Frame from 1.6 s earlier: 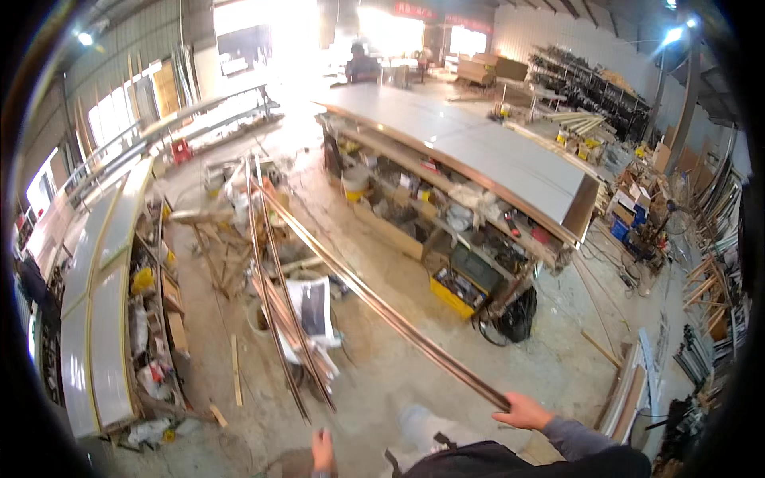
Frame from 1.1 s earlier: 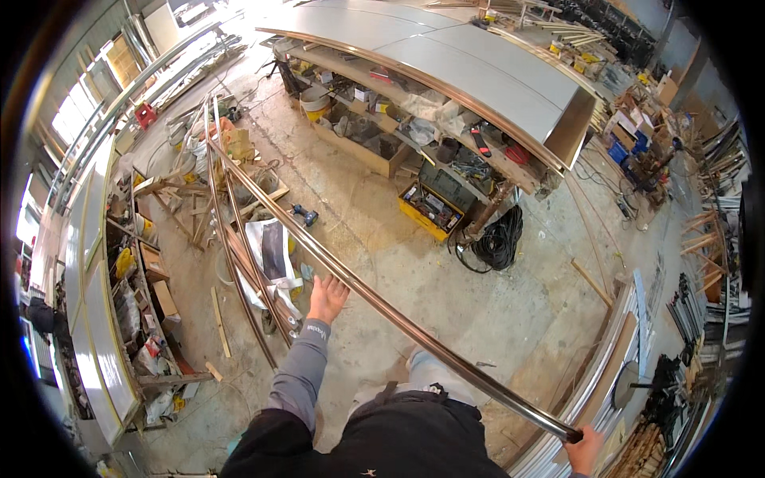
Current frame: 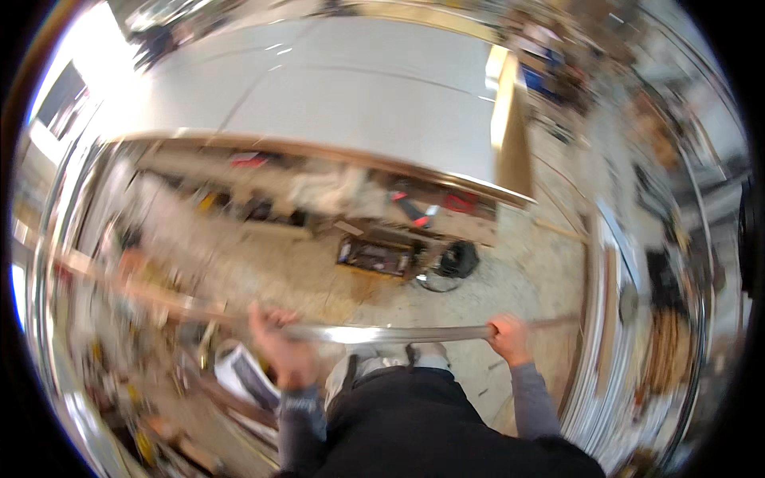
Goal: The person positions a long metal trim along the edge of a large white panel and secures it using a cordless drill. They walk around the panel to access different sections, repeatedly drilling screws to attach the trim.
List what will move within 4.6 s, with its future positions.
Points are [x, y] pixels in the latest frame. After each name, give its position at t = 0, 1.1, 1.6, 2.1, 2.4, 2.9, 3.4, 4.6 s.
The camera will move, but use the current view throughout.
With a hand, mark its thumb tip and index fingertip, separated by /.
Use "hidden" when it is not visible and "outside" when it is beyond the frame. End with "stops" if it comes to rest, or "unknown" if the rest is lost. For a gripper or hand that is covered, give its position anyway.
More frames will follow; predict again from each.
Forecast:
long copper-colored metal trim: [227, 317] [169, 177] [185, 161] [173, 155] [179, 147] [191, 128] [186, 136] [218, 147]
left hand: [254, 309]/[268, 316] [198, 185]/[215, 184] [202, 166]/[218, 175] [192, 160]/[194, 172] [197, 156]/[202, 161] [188, 166]/[190, 164] [169, 161]/[170, 161] [185, 147]/[190, 151]
right hand: [487, 327]/[490, 327] [506, 221]/[520, 232] [487, 224]/[504, 230] [466, 197]/[462, 202] [478, 206]/[476, 209] [425, 181]/[428, 181] [376, 171]/[372, 171] [342, 153]/[361, 158]

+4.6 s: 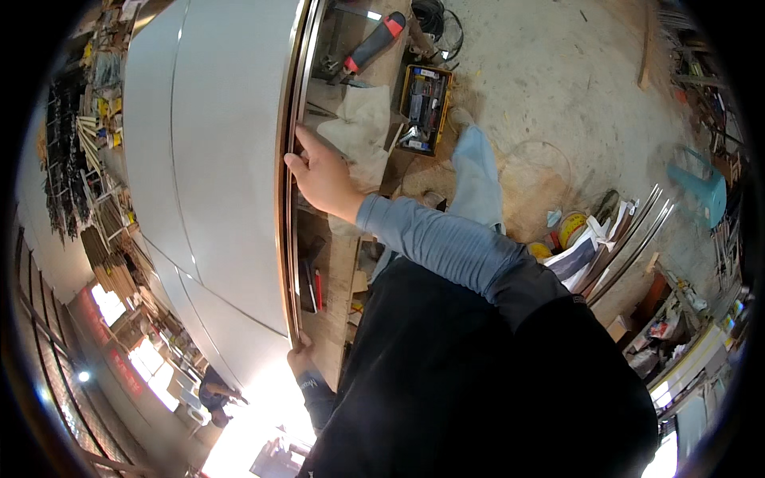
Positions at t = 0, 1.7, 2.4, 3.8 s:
long copper-colored metal trim: [294, 325] [286, 370] [300, 348] [303, 187]
left hand: [297, 343]/[300, 336] [291, 330]/[298, 318] [300, 335]/[308, 320] [312, 54]/[274, 65]
right hand: [291, 160]/[298, 130] [282, 171]/[291, 141] [493, 176]/[490, 175] [610, 134]/[612, 138]

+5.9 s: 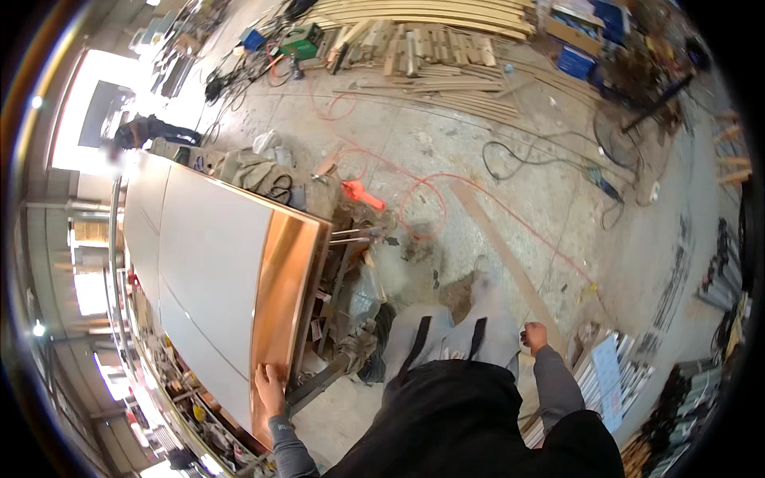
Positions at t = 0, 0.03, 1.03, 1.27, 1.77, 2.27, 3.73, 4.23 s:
left hand: [270, 365]/[261, 362] [270, 362]/[264, 360] [268, 210]/[245, 218] [285, 224]/[262, 241] [346, 231]/[320, 255] [585, 335]/[586, 332] outside/[469, 474] [378, 474]/[383, 469]
right hand: [523, 327]/[521, 329] [527, 317]/[525, 319] [530, 167]/[532, 167] [489, 99]/[491, 105] [445, 101]/[449, 106] [286, 157]/[284, 154] [268, 452]/[265, 445] [233, 407]/[220, 398]

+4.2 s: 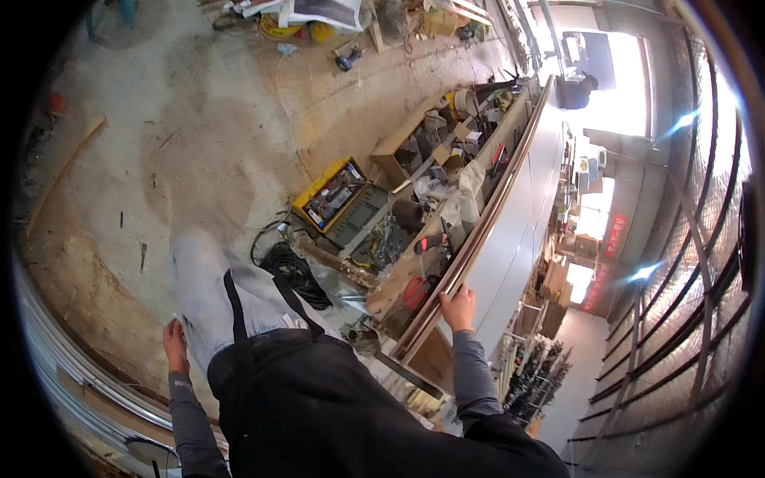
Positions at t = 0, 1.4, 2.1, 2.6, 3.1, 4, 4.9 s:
long copper-colored metal trim: [514, 171] [517, 116] [530, 124] [513, 148] [516, 156] [520, 159] [520, 151]
left hand: [175, 323]/[177, 320] [157, 251]/[168, 273] [173, 217]/[183, 240] [156, 205]/[163, 235] [172, 182]/[174, 212] [200, 209]/[193, 216] [199, 210]/[190, 213]
right hand: [444, 295]/[462, 285] [466, 281]/[468, 294] [460, 298]/[461, 306] [468, 286]/[471, 301] [470, 288]/[474, 304] [463, 292]/[467, 307] [465, 293]/[470, 309]

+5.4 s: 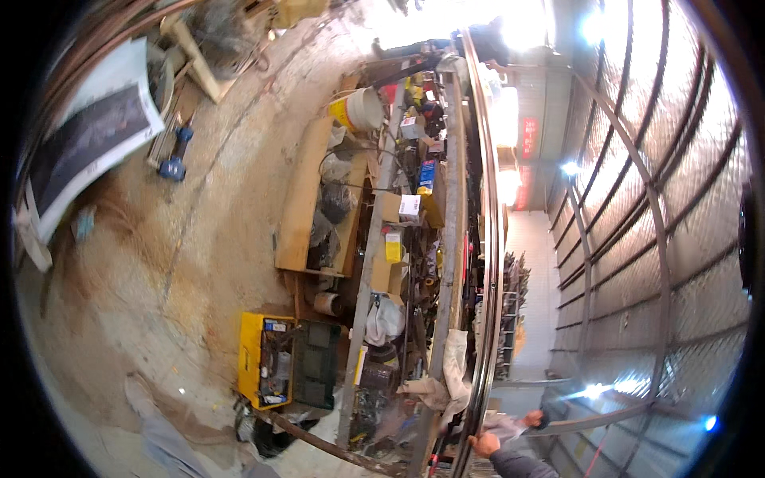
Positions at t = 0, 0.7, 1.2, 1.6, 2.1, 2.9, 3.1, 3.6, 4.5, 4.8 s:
long copper-colored metal trim: [495, 239] [540, 435] [540, 435] [540, 435] [540, 435] hidden hidden hidden hidden hidden
right hand: [467, 438]/[476, 442] [458, 436]/[462, 435] outside outside unknown

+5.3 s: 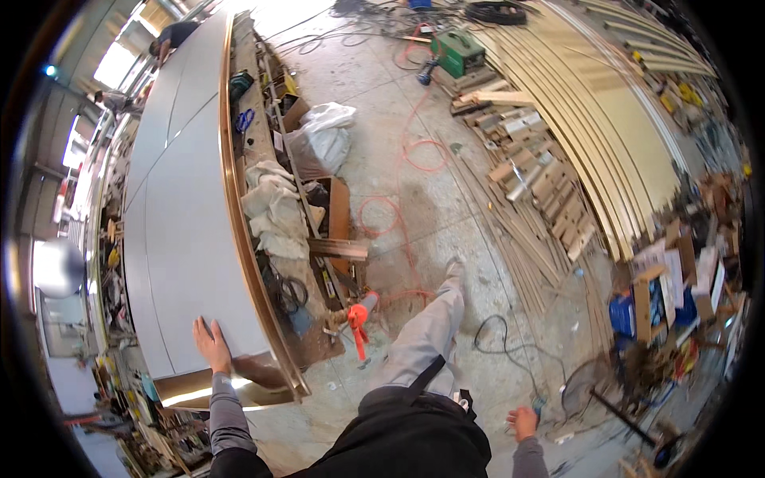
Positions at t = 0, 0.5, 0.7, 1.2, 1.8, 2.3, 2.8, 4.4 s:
black and green cordless drill: hidden hidden [262, 195] [262, 195] [262, 195] [262, 195] [258, 202] [396, 117]
left hand: [214, 324]/[199, 318] [227, 283]/[217, 289] [230, 270]/[220, 285] [397, 194]/[388, 216] [395, 203]/[387, 219] [336, 189]/[331, 206] [265, 197]/[257, 210] [384, 98]/[388, 111]
right hand: [519, 408]/[514, 408] [531, 274]/[527, 280] [527, 260]/[523, 264] [527, 188]/[527, 196] [512, 162]/[515, 167] [487, 110]/[491, 118] [499, 201]/[501, 209] [445, 100]/[430, 95]

